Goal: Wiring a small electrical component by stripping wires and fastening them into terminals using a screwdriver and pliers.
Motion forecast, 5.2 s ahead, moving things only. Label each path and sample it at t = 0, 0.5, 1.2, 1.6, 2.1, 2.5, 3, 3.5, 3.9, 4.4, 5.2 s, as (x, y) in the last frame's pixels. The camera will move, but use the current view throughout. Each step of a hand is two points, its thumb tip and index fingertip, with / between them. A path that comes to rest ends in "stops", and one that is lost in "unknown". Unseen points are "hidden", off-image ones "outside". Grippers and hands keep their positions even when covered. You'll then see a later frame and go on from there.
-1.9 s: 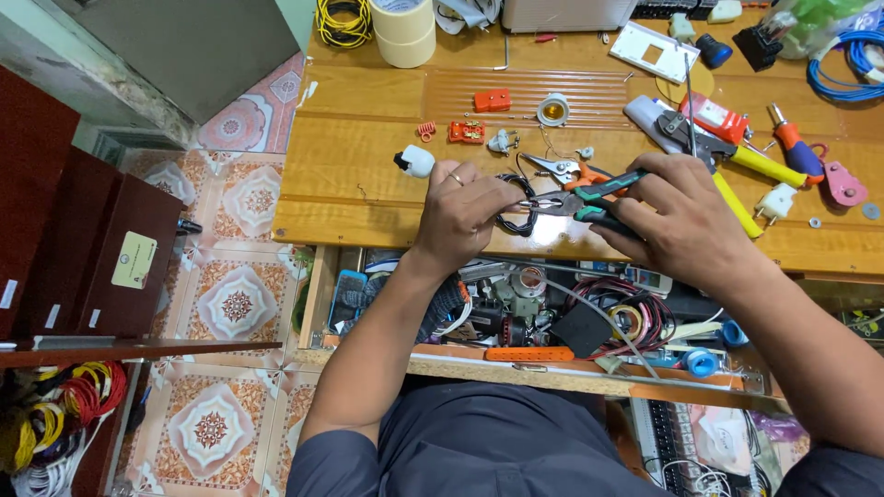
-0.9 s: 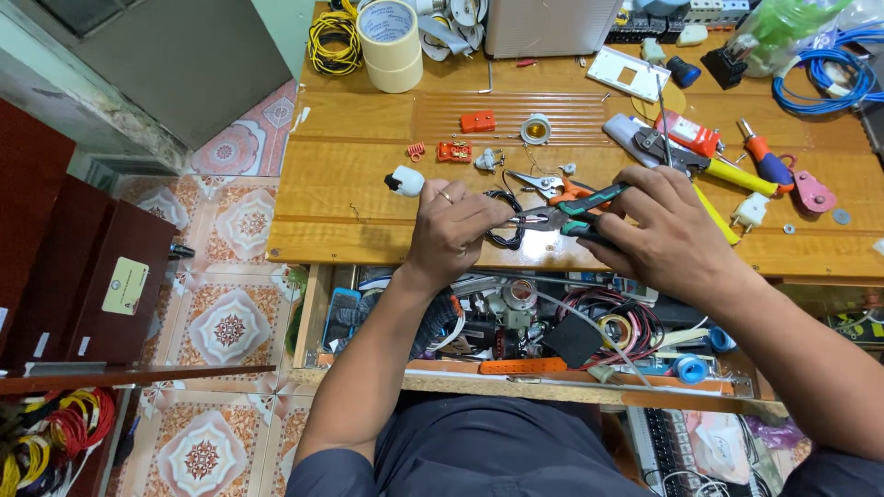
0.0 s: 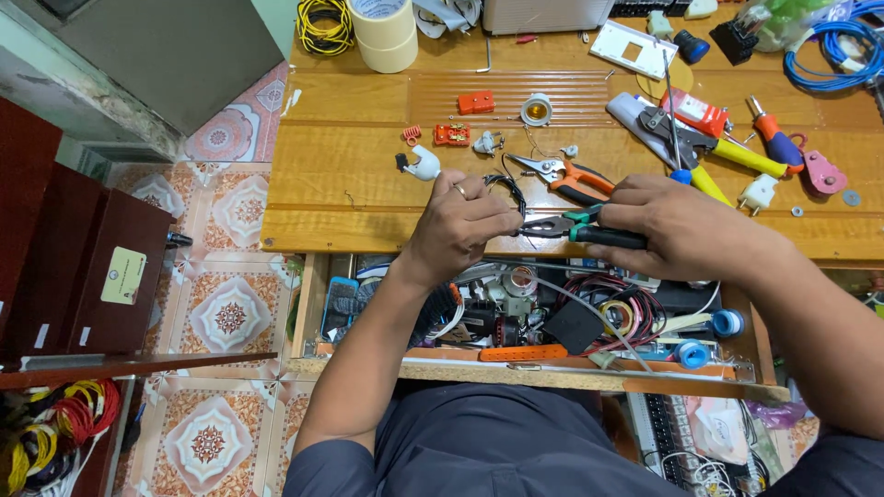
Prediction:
green and black pliers: (577, 226) (576, 247) (559, 278) (541, 272) (529, 253) (548, 225) (556, 217) (558, 221) (547, 228) (566, 215) (546, 242)
white electrical component with wires: (420, 164) (433, 166) (468, 184) hidden hidden hidden hidden hidden (397, 206) (399, 183) (378, 180)
left hand: (499, 207)/(521, 223) (509, 221)/(527, 235) (526, 252)/(533, 259) (512, 230)/(520, 237) (493, 191)/(506, 193) (490, 186)/(502, 186) (505, 190)/(513, 183) (509, 193)/(519, 191) (502, 184)/(497, 173) (493, 191)/(510, 190) (475, 170)/(484, 181)
right hand: (595, 258)/(611, 239) (603, 261)/(609, 272) (579, 290)/(588, 307) (561, 278)/(559, 295) (548, 265)/(510, 258) (543, 251)/(569, 256) (553, 240)/(576, 235) (557, 244)/(585, 251) (549, 252)/(560, 270) (572, 235)/(580, 258) (554, 259)/(566, 277)

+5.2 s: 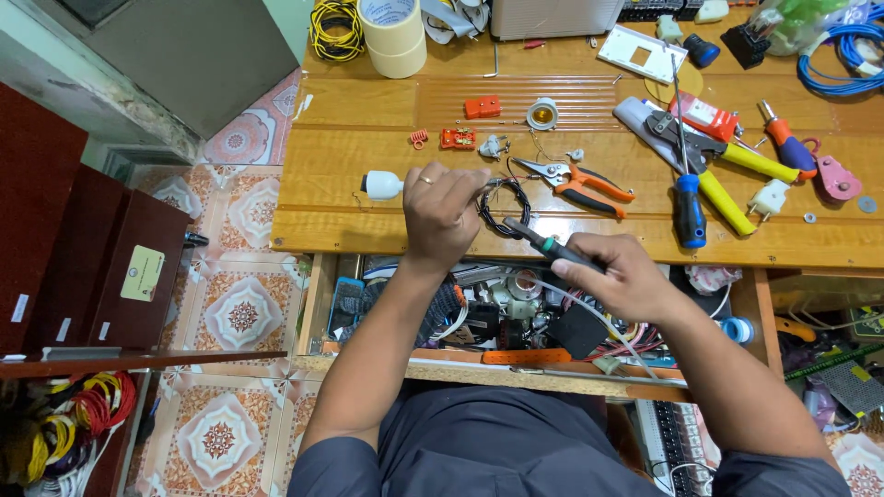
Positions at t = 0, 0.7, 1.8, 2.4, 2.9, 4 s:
green and black pliers: (548, 247) (548, 226) (563, 204) (565, 207) (558, 216) (555, 225)
white electrical component with wires: (383, 185) (386, 181) (381, 198) (399, 211) (401, 210) (415, 166)
left hand: (478, 175)/(487, 187) (484, 179)/(486, 189) (477, 175)/(477, 169) (500, 190)/(499, 186) (498, 191)/(498, 184) (501, 193)/(512, 199)
right hand: (556, 265)/(568, 283) (557, 246)/(569, 268) (564, 229)/(576, 239) (559, 233)/(584, 228) (558, 237)/(579, 233) (584, 215)/(590, 243)

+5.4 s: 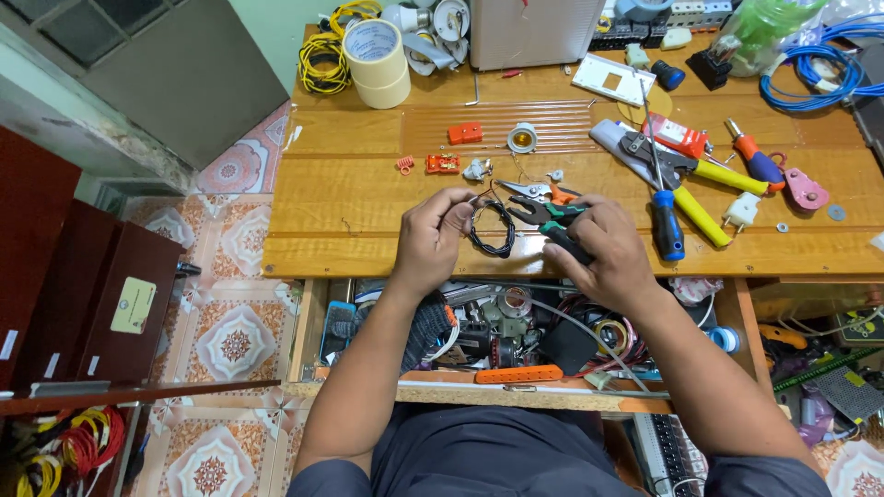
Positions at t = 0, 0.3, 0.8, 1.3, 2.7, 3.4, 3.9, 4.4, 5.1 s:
green and black pliers: (555, 221) (546, 221) (539, 228) (554, 225) (606, 194) stops
yellow-handled cutters: (689, 175) (689, 175) (689, 175) (689, 175) (687, 174) (746, 141) (804, 124) (763, 129) (551, 216)
white electrical component with wires: (472, 199) (481, 208) (484, 207) (407, 257) (453, 177) (445, 177) (449, 182) (444, 181) (441, 177)
left hand: (467, 201)/(479, 205) (475, 210)/(489, 211) (481, 213)/(488, 211) (471, 200)/(479, 192) (449, 193)/(452, 174) (447, 189)/(449, 173) (451, 190)/(453, 174) (447, 191)/(448, 171) (435, 183)/(444, 164)
right hand: (548, 247)/(572, 242) (542, 244)/(563, 239) (540, 250)/(559, 247) (553, 249)/(578, 249) (684, 225)/(697, 155) (737, 177)/(749, 107) (806, 166)/(808, 98) (764, 173)/(776, 93) (576, 252)/(552, 203)

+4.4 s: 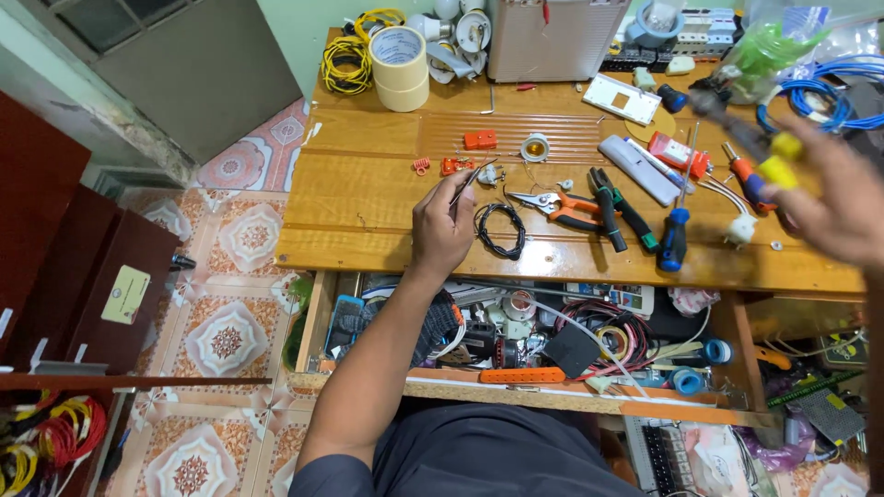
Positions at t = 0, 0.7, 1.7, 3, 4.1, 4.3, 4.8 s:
yellow-handled cutters: (767, 149) (569, 217) (527, 248) (534, 253) (518, 255) stops
white electrical component with wires: (466, 181) (465, 175) (470, 189) (475, 192) (408, 234) (408, 235) (476, 193)
left hand: (468, 189)/(469, 171) (459, 181)/(468, 164) (474, 186)/(483, 179) (477, 192)/(485, 192) (471, 194)/(479, 193) stops
right hand: (765, 190)/(778, 117) (589, 254)/(567, 207) (550, 280)/(521, 242) (542, 280)/(514, 262) (522, 271)/(512, 289) (521, 264)/(514, 285) (517, 263)/(515, 285)

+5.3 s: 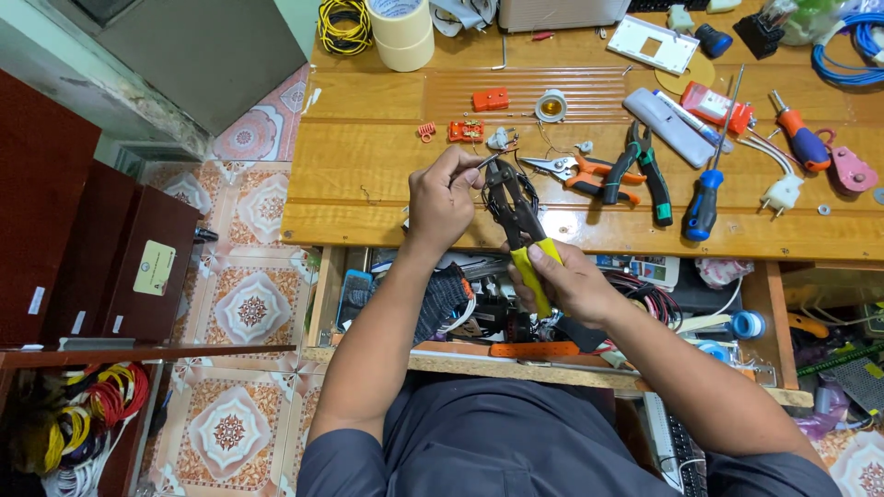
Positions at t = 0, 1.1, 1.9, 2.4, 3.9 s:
green and black pliers: (639, 164) (639, 164) (639, 164) (639, 164) (679, 133)
yellow-handled cutters: (525, 233) (523, 219) (719, 165) outside (864, 134)
white electrical component with wires: (475, 166) (465, 143) (459, 159) (480, 158) (472, 153)
left hand: (472, 165)/(484, 167) (451, 150)/(464, 143) (473, 153)/(472, 147) (485, 158)/(487, 148) (472, 159)/(474, 146)
right hand: (529, 248)/(519, 277) (531, 236)/(518, 253) (708, 200)/(688, 184) (883, 139)/outside (685, 147)/(674, 111)

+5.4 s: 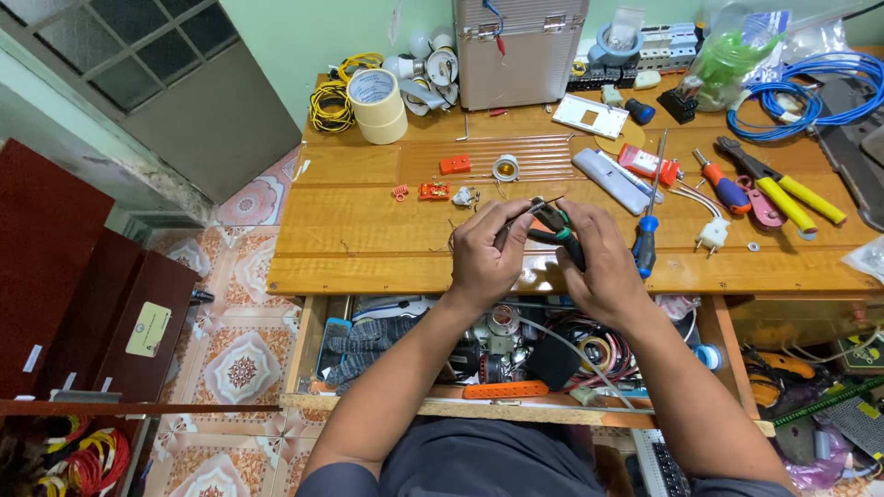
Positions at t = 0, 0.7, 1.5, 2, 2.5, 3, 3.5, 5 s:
green and black pliers: (561, 232) (559, 238) (559, 241) (566, 245) (560, 248) (558, 252) (554, 256) (546, 244)
white electrical component with wires: (525, 213) (527, 218) (531, 220) (534, 228) (529, 233) (526, 237) (522, 236) (508, 234)
left hand: (527, 213)/(534, 206) (523, 218)/(538, 213) (520, 223)/(534, 221) (525, 231)/(542, 230) (523, 235)/(537, 239) (522, 238)/(536, 243) (517, 236)/(530, 241) (502, 235)/(515, 226)
right hand: (561, 251)/(558, 200) (546, 243)/(554, 217) (546, 257)/(546, 210) (550, 255)/(558, 222) (544, 256)/(550, 224) (542, 259)/(546, 231) (533, 267)/(540, 234) (535, 262)/(538, 219)

